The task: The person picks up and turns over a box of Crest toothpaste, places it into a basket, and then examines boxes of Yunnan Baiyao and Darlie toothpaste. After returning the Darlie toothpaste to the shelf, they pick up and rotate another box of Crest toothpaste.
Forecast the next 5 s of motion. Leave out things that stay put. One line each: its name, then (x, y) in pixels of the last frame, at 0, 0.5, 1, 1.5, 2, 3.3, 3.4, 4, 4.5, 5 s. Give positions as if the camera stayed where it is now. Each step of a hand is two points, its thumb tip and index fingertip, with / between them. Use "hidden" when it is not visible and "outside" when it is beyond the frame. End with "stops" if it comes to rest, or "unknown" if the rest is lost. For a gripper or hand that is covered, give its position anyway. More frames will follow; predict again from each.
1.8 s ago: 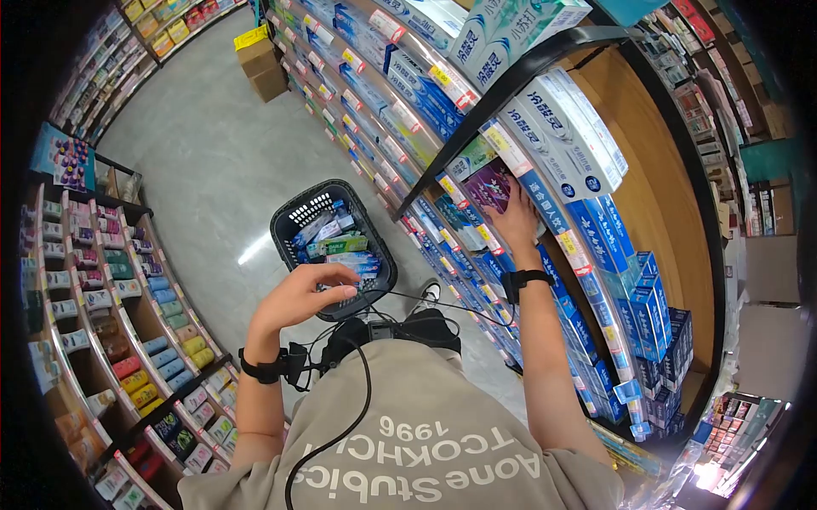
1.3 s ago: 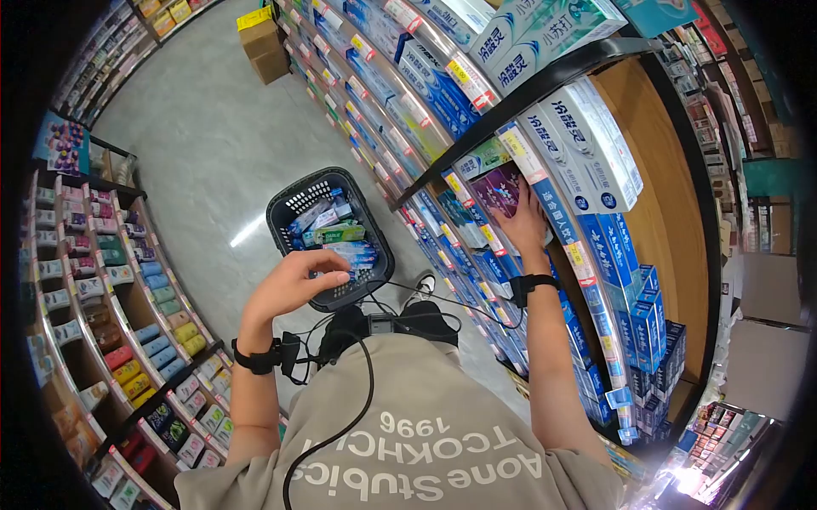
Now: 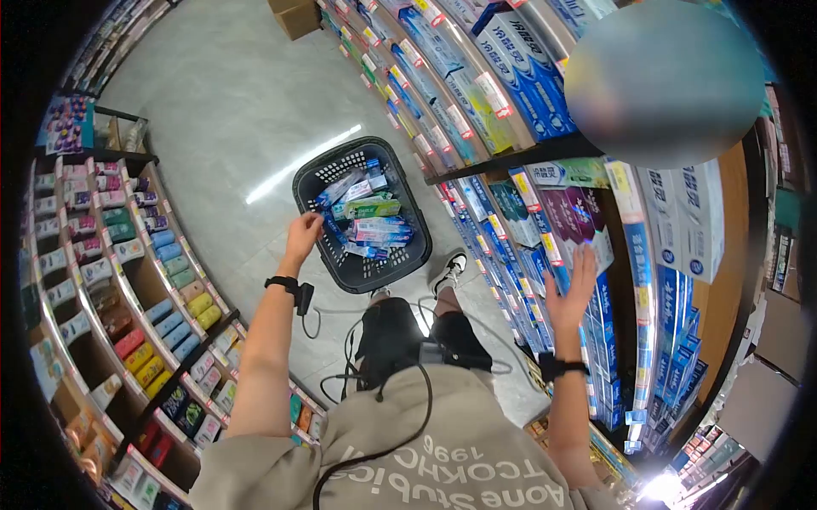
green Darlie toothpaste box: (374, 208) (374, 208) (376, 208) (373, 210) (363, 281) (486, 509) (485, 509) (458, 508) outside (375, 504)
left hand: (322, 221)/(323, 223) (347, 218)/(340, 212) (356, 218)/(349, 203) (362, 221)/(355, 209) (336, 290)/(332, 272) outside/(495, 507) outside outside/(456, 506) outside outside
right hand: (548, 273)/(577, 248) (490, 351)/(495, 339) (478, 362)/(482, 353) (465, 369)/(467, 364) (461, 349)/(464, 338) outside outside outside outside outside

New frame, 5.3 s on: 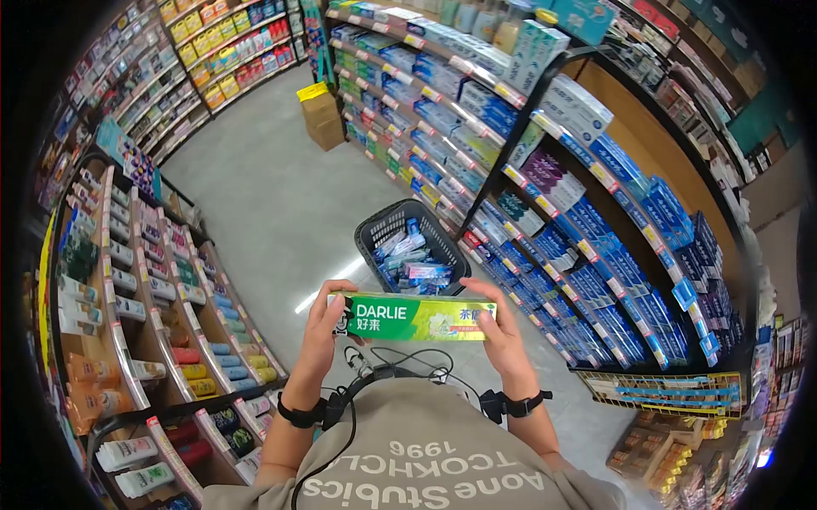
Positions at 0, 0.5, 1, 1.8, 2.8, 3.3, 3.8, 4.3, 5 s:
green Darlie toothpaste box: (416, 319) (296, 290) (243, 269) (253, 146) (298, 99) (290, 76) (285, 74) (298, 82) (295, 83)
left hand: (338, 296)/(354, 291) (239, 284)/(256, 265) (200, 263)/(219, 250) (206, 172)/(214, 164) (261, 94)/(270, 95) (263, 65)/(277, 74) (265, 59)/(278, 69) (285, 57)/(299, 71) (272, 62)/(290, 75)
right hand: (478, 314)/(469, 285) (341, 282)/(346, 248) (266, 281)/(285, 226) (286, 135)/(296, 116) (318, 107)/(336, 87) (299, 88)/(326, 68) (288, 89)/(321, 71) (294, 105)/(331, 84) (294, 101)/(334, 85)

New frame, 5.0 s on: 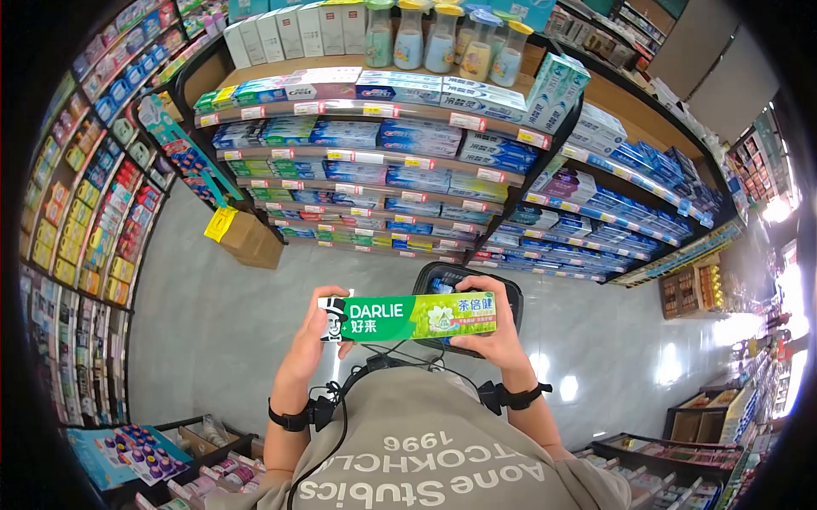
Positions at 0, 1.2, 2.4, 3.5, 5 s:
green Darlie toothpaste box: (407, 316) (413, 322) (401, 322) (278, 322) (192, 182)
left hand: (319, 308)/(347, 296) (328, 314)/(351, 301) (317, 317)/(342, 304) (211, 335)/(235, 320) (151, 196)/(166, 195)
right hand: (449, 345)/(469, 281) (454, 350)/(474, 285) (444, 348)/(463, 283) (324, 338)/(326, 273) (218, 185)/(224, 152)

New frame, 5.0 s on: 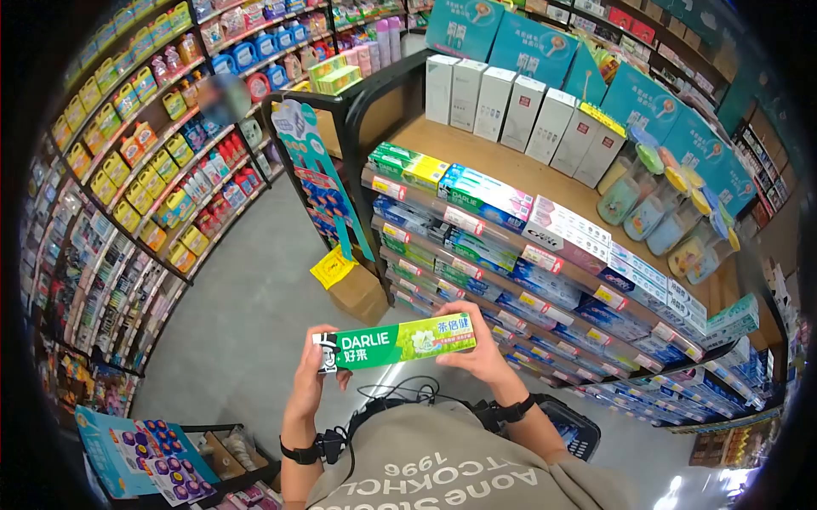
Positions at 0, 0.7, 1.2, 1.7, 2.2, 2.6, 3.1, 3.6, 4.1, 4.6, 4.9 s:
green Darlie toothpaste box: (394, 343) (407, 268) (388, 255) (400, 280) (413, 292) (417, 302) (421, 307) (423, 319) (436, 328) (447, 338) (463, 343)
left hand: (316, 342)/(336, 333) (347, 235)/(370, 232) (343, 241)/(366, 216) (356, 271)/(374, 235) (369, 282)/(380, 248) (373, 292)/(385, 259) (375, 299)/(389, 264) (369, 314)/(389, 278) (384, 319)/(405, 283) (380, 327)/(417, 294) (394, 292)/(416, 267)
right hand: (436, 363)/(448, 309) (431, 306)/(470, 258) (404, 295)/(470, 252) (415, 321)/(456, 299) (430, 329)/(466, 308) (435, 340)/(470, 320) (439, 345)/(474, 326) (443, 353)/(477, 332) (455, 364)/(488, 344) (465, 370)/(497, 352) (473, 373)/(503, 358)

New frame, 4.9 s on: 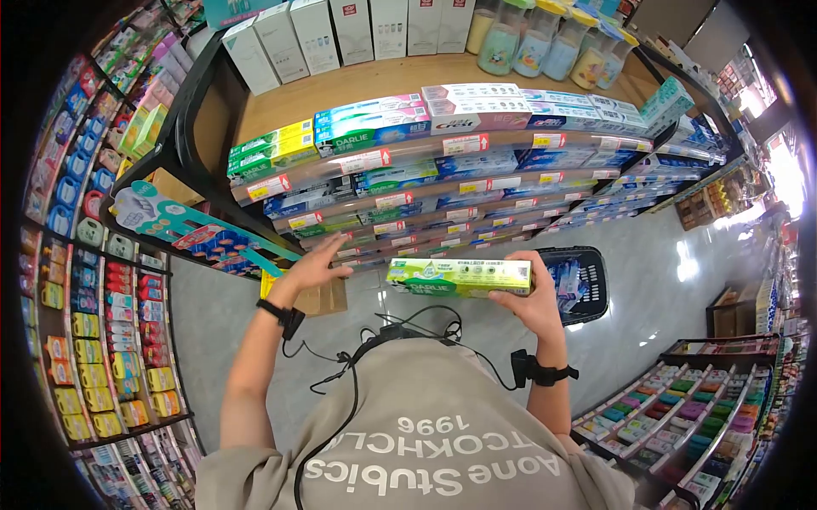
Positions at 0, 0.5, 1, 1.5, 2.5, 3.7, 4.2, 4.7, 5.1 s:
green Darlie toothpaste box: (460, 277) (444, 313) (428, 313) (418, 308) (456, 300) (460, 402) (451, 427) (440, 420) (432, 416)
left hand: (349, 276)/(349, 238) (337, 233)/(329, 225) (322, 228)/(331, 217) (331, 233)/(326, 220) (335, 247)/(325, 224) (363, 428)/(359, 415) (369, 443)/(369, 431) (364, 439)/(364, 426) (361, 434)/(361, 421)
right hand: (491, 296)/(507, 262) (460, 333)/(476, 307) (442, 334)/(459, 309) (432, 329)/(447, 303) (493, 308)/(499, 300) (516, 392)/(498, 389) (508, 417)/(489, 413) (496, 412)/(478, 407) (487, 409)/(472, 400)

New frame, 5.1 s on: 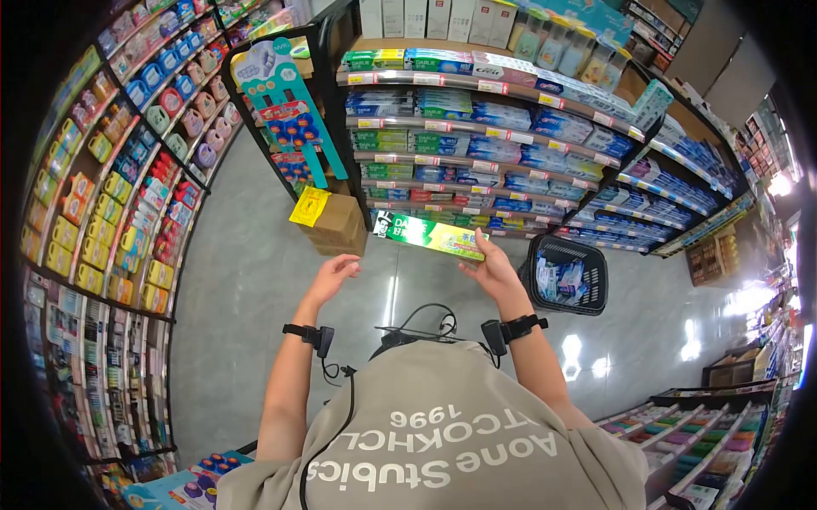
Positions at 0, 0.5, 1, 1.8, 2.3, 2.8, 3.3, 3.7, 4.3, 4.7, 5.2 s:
green Darlie toothpaste box: (430, 235) (420, 259) (424, 287) (405, 308) (391, 233) (394, 180) (376, 154) (380, 144) (377, 142) (381, 140) (384, 139)
left hand: (355, 265)/(359, 260) (353, 256)/(363, 251) (365, 292)/(367, 276) (336, 321)/(333, 309) (339, 251)/(336, 227) (363, 195)/(357, 185) (360, 157)/(347, 149) (359, 153)/(347, 144) (365, 149)/(349, 139) (376, 154)/(358, 140) (377, 153)/(365, 138)
right hand: (480, 230)/(467, 235) (468, 248)/(459, 254) (471, 281)/(465, 274) (449, 325)/(453, 298) (439, 243)/(451, 217) (421, 181)/(432, 174) (405, 175)/(417, 158) (401, 162)/(413, 146) (397, 163)/(411, 147) stops

